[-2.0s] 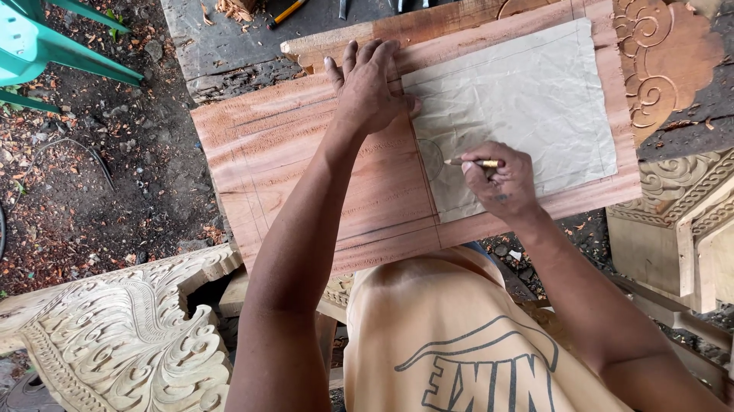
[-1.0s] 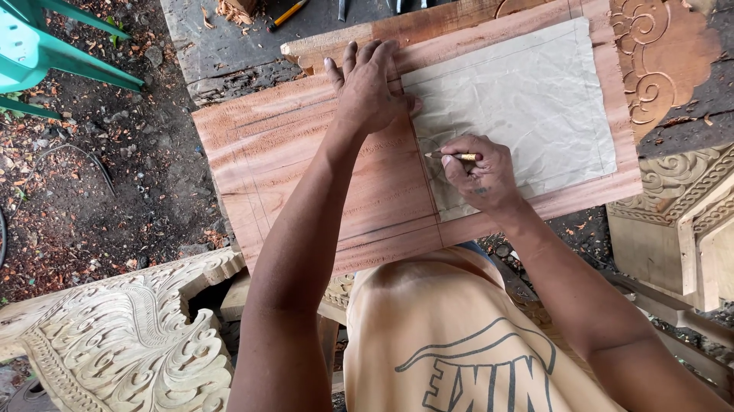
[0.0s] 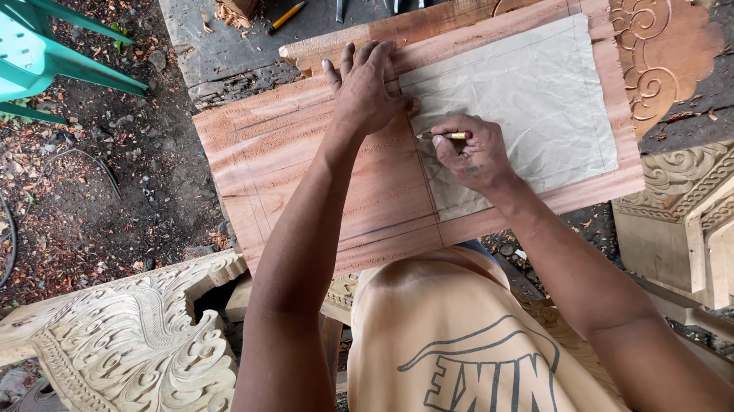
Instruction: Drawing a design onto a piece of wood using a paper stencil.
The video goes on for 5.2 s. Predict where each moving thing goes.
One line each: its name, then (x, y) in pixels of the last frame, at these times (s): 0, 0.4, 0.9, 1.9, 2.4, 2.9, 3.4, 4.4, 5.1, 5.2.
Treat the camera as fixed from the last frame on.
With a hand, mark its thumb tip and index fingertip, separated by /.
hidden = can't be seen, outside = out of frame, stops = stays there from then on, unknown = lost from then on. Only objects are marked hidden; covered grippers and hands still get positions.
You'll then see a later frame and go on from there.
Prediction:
short yellow pencil: (445, 135) (469, 145) (473, 179) (476, 162) (462, 140) (457, 138) (451, 157) (460, 169) (453, 151) (453, 152)
right hand: (436, 138)/(435, 135) (460, 144)/(458, 143) (466, 181)/(462, 176) (470, 165)/(467, 160) (454, 141)/(451, 138) (450, 142)/(445, 139) (443, 161)/(444, 154) (452, 172)/(449, 169) (446, 154)/(443, 152) (446, 155)/(443, 154)

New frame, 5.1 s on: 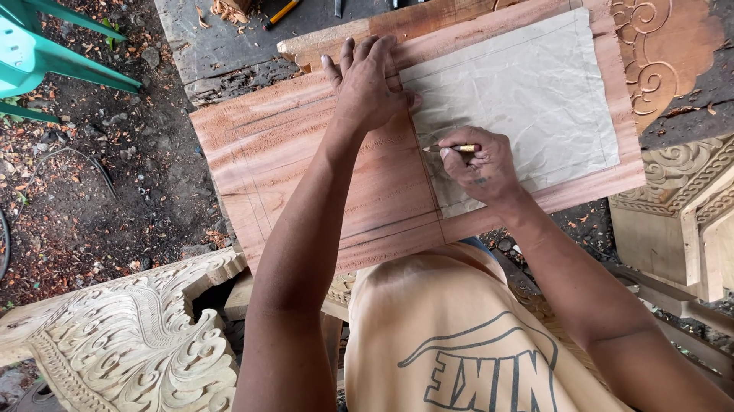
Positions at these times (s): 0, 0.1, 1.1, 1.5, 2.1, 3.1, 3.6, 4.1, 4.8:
crumpled brown paper sheet: (510, 112) (510, 112) (510, 112) (502, 93) (518, 110) (510, 106) (504, 100) (496, 103) (492, 106)
short yellow pencil: (452, 148) (452, 148) (603, 149) (560, 128) (555, 57) (697, 167) (632, 170) (617, 165) (553, 181)
left hand: (415, 104)/(390, 38) (415, 106)/(390, 38) (424, 61)/(405, 5) (411, 117)/(413, 79) (453, 175)/(449, 148) (494, 168)/(504, 101) (506, 154)/(497, 94) (511, 156)/(492, 97) (512, 170)/(487, 98)
right hand: (445, 151)/(442, 148) (445, 152)/(442, 150) (580, 152)/(591, 134) (530, 157)/(554, 100) (571, 81)/(540, 57) (689, 163)/(694, 162) (622, 170)/(631, 163) (606, 160)/(610, 159) (541, 181)/(551, 182)

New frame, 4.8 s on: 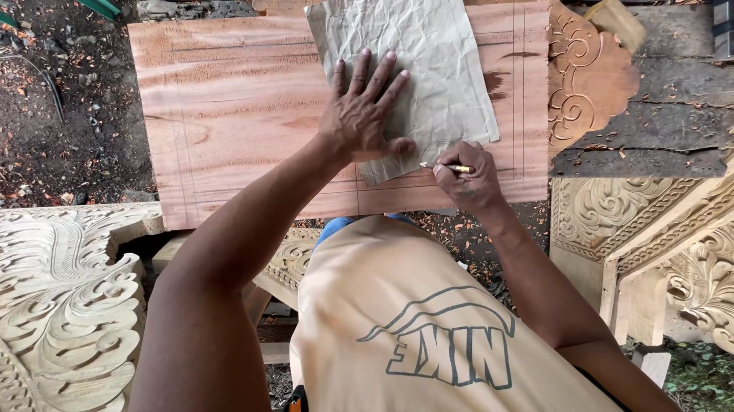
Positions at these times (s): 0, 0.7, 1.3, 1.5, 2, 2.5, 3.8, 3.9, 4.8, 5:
crumpled brown paper sheet: (404, 78) (393, 79) (390, 83) (393, 80) (390, 86) (390, 86) (392, 92) stops
short yellow pencil: (448, 167) (463, 169) (454, 169) (472, 161) (454, 178) (446, 179) (455, 181) (454, 179) stops
left hand: (414, 149)/(404, 72) (415, 148)/(388, 76) (412, 156)/(413, 87) (412, 152)/(416, 85) (403, 160)/(416, 91) (402, 162)/(415, 92) (413, 164)/(414, 93) stops
right hand: (439, 165)/(446, 167) (456, 164)/(460, 163) (445, 168)/(450, 171) (462, 163)/(467, 163) (445, 179)/(449, 178) (438, 178)/(443, 179) (447, 179)/(450, 182) (445, 176)/(449, 179) (448, 167)/(454, 169) (446, 171)/(453, 173)

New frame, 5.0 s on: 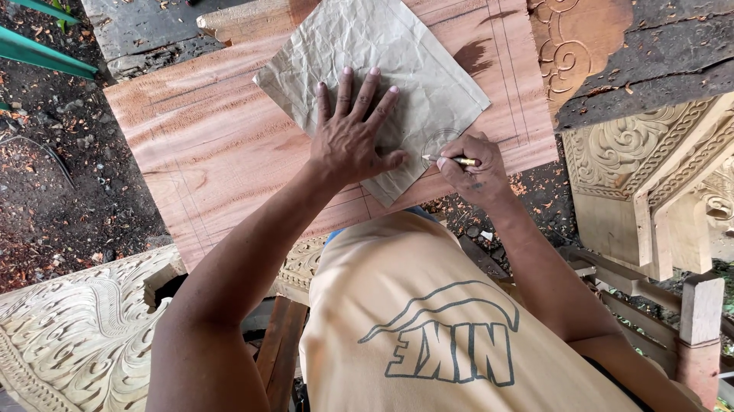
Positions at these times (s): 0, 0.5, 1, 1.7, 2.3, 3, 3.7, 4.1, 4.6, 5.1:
crumpled brown paper sheet: (373, 92) (373, 92) (373, 92) (357, 113) (353, 115) stops
short yellow pencil: (451, 159) (455, 148) (450, 160) (452, 151) (449, 138) (452, 132) (459, 116) (458, 114) (456, 113) (462, 113)
right hand: (441, 159)/(448, 159) (445, 146)/(450, 148) (443, 161)/(447, 163) (441, 151)/(449, 151) (439, 136)/(448, 137) (444, 129)/(449, 130) (448, 112)/(456, 111) (446, 110)/(456, 111) (445, 109)/(454, 110) (456, 104)/(464, 108)

